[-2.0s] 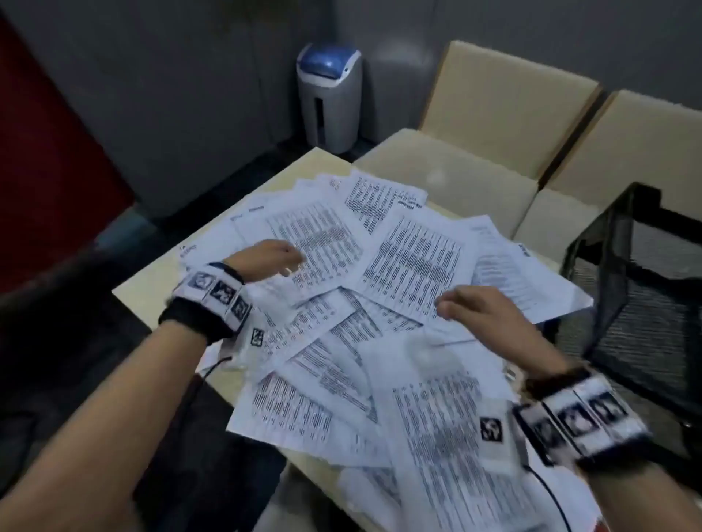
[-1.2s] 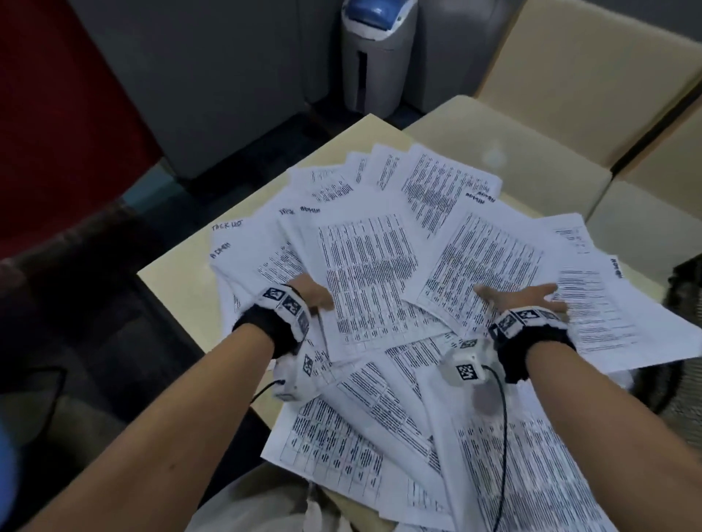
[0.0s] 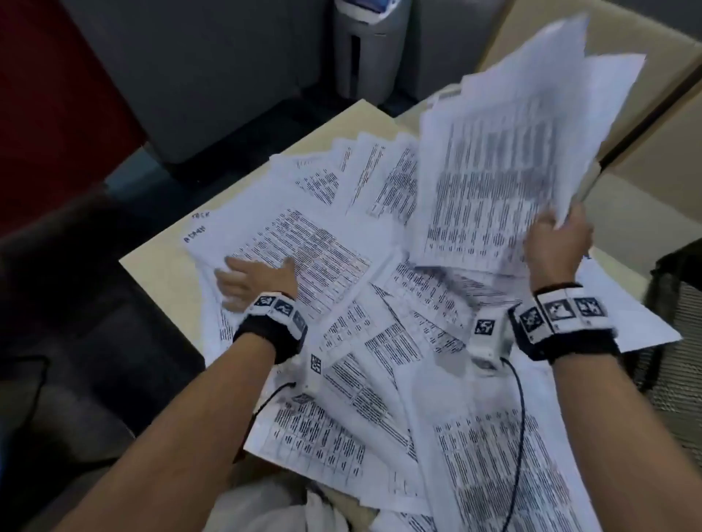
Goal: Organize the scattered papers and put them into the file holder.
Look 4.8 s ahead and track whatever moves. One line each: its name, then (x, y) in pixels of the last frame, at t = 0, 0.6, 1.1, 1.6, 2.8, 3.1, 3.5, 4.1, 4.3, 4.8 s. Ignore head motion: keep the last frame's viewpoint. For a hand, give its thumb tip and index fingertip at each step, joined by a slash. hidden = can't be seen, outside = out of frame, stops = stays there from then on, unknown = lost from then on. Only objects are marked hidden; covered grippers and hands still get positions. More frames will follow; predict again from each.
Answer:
bunch of printed papers: (499, 170) (316, 268) (286, 246) (372, 39) outside outside outside outside stops
bunch of printed papers: hidden hidden hidden hidden (476, 477) (476, 477) (476, 477) (466, 471) (481, 430) (481, 323)
left hand: (290, 256)/(226, 260) (244, 251)/(233, 268) (234, 246)/(228, 253) (241, 18)/(239, 59) outside outside outside (490, 378)/(495, 332) (499, 335)/(500, 317) (421, 305)/(358, 280)
right hand: (553, 209)/(559, 200) (360, 279)/(363, 270) (330, 292)/(359, 270) (367, 132)/(405, 129) outside outside outside (554, 438)/(565, 421) (590, 428)/(576, 418) (557, 341)/(585, 361)

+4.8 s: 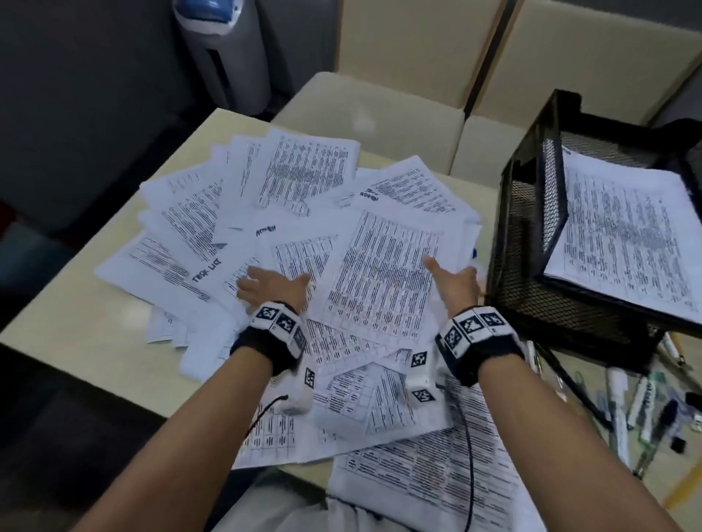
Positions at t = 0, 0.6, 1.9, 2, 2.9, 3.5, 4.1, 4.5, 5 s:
bunch of printed papers: (384, 272) (402, 173) (375, 246) (377, 250) (393, 74) (349, 204) (398, 207) (575, 73) (617, 224)
left hand: (313, 272)/(253, 272) (239, 296)/(204, 303) (349, 199)/(327, 198) (346, 208)/(327, 204) (312, 106)/(309, 91) (330, 211)/(315, 197) (367, 229)/(357, 214) (548, 29)/(512, 17) (582, 230)/(583, 207)
right hand: (429, 261)/(460, 269) (454, 202)/(459, 189) (448, 277)/(442, 281) (466, 277)/(464, 272) (436, 133)/(445, 121) (377, 214)/(389, 206) (446, 245)/(454, 212) (689, 168)/(678, 152) (701, 278)/outside

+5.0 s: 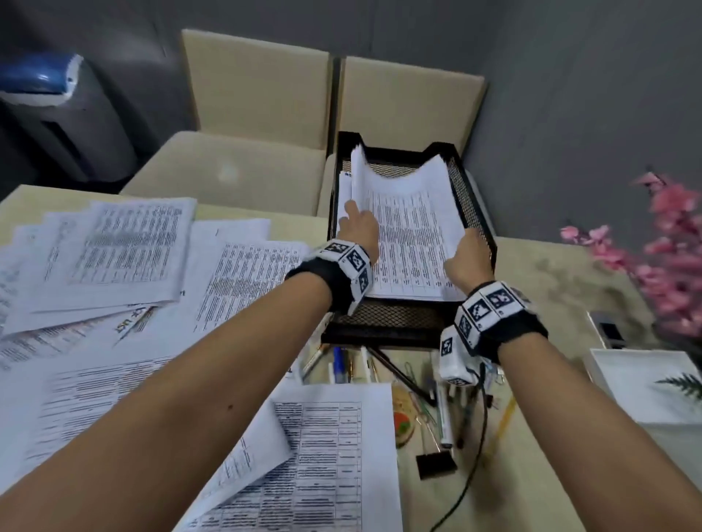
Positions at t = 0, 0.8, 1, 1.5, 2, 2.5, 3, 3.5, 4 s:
bunch of printed papers: (408, 230) (385, 247) stops
bunch of printed papers: (247, 285) (247, 285) (247, 285) (189, 198) (119, 212) (121, 289) (45, 320) outside (27, 250)
left hand: (360, 243)/(361, 224) (75, 314)/(58, 328) (53, 291)/outside (31, 321)/(24, 321) (18, 373)/(8, 382) outside outside outside outside
right hand: (454, 262)/(464, 242) (211, 324)/(223, 304) (238, 322)/(293, 286) (231, 210)/(240, 207) (166, 231)/(169, 225) (165, 283)/(178, 277) (97, 321)/(118, 288) (62, 229)/(40, 230) (96, 215)/(91, 194)

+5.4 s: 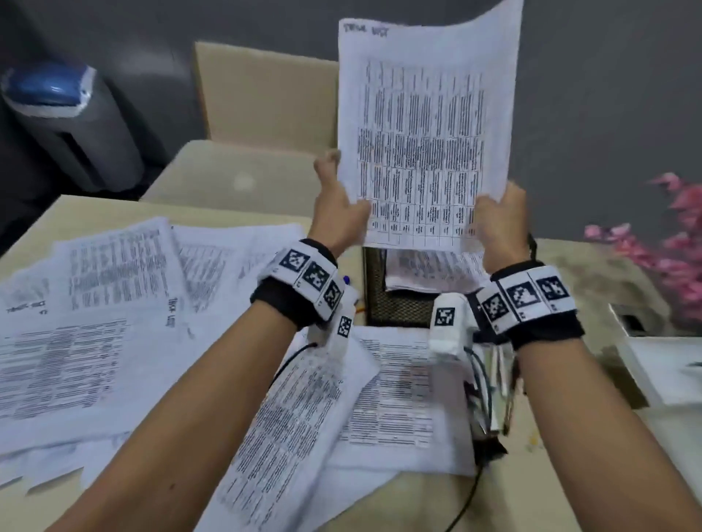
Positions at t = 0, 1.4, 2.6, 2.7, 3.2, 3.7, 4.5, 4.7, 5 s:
bunch of printed papers: (422, 137) (443, 239) stops
bunch of printed papers: (285, 439) (267, 410) (170, 339) (168, 320) (132, 327) (103, 173) (81, 326) (47, 290) outside
left hand: (358, 203)/(341, 156) (233, 362)/(226, 371) (94, 360)/(83, 305) (93, 356)/(77, 321) (51, 325)/(26, 313) (79, 341)/(79, 333) (46, 325)/(32, 353) (19, 305)/(14, 335) outside
right hand: (483, 197)/(473, 176) (324, 343)/(340, 321) (247, 313)/(249, 304) (252, 296)/(242, 296) (220, 293)/(214, 290) (190, 158)/(188, 146) (155, 312)/(160, 299) (148, 270)/(145, 266) (73, 151)/(80, 137)

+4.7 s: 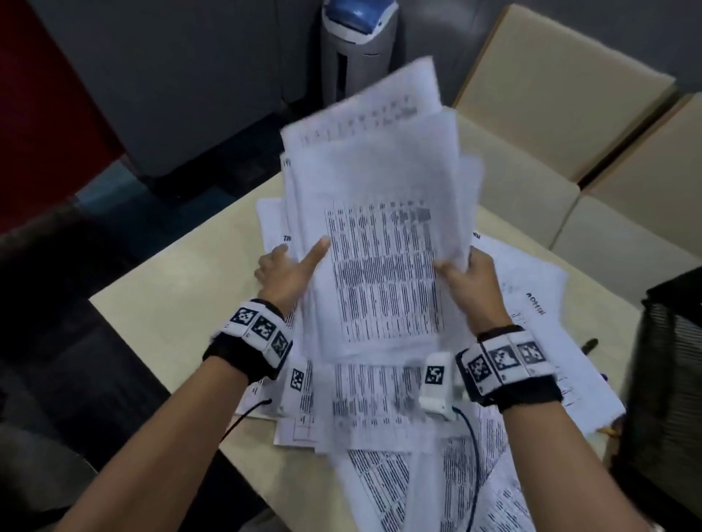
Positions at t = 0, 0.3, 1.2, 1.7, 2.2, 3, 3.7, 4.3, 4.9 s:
bunch of printed papers: (378, 247) (479, 116) (527, 336) outside outside outside stops
bunch of printed papers: hidden hidden hidden outside outside (659, 515) outside (390, 318) (301, 133)
left hand: (331, 234)/(295, 244) (388, 134)/(377, 119) (495, 301)/(493, 284) outside (701, 466)/(666, 428) (547, 389)/(529, 376) (358, 352)/(303, 306) (315, 288)/(258, 290) (246, 164)/(252, 167)
right hand: (435, 257)/(433, 252) (578, 140)/(612, 129) (617, 404)/(616, 396) outside outside (671, 493)/(677, 490) outside (437, 340)/(454, 328) (420, 349)/(425, 338)

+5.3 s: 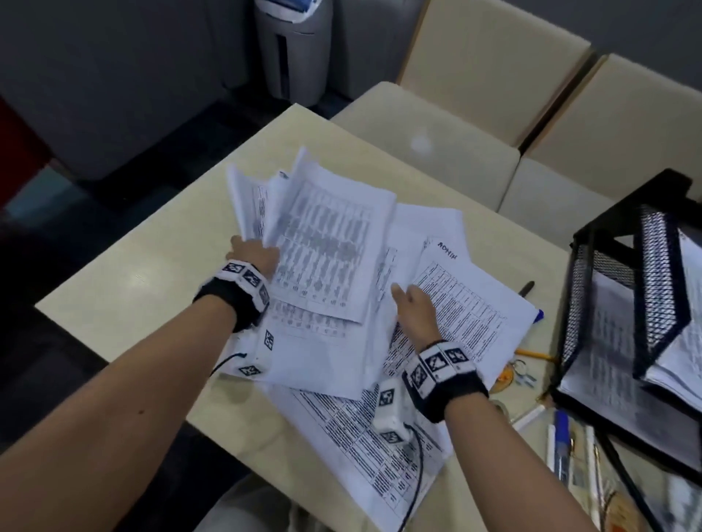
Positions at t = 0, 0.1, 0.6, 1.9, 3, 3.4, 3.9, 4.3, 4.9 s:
bunch of printed papers: (324, 247) (338, 251) (375, 151) outside stops
bunch of printed papers marked ADMIN: (461, 318) (461, 318) (461, 318) (494, 315) (433, 316) (364, 358) (345, 312) (413, 193) (363, 318)
left hand: (272, 250)/(258, 250) (293, 256)/(278, 237) (320, 169)/(300, 164) (389, 311)/(389, 296) (340, 350)/(316, 289) (309, 305)/(248, 315) (306, 266)/(296, 266) (347, 141)/(345, 129) (330, 293)/(309, 269)
right hand: (392, 285)/(397, 306) (379, 298)/(379, 303) (386, 263)/(402, 256) (553, 329)/(551, 323) (493, 299)/(488, 277) (422, 336)/(423, 323) (406, 321)/(413, 320) (392, 363)/(400, 348) (398, 327)/(393, 322)

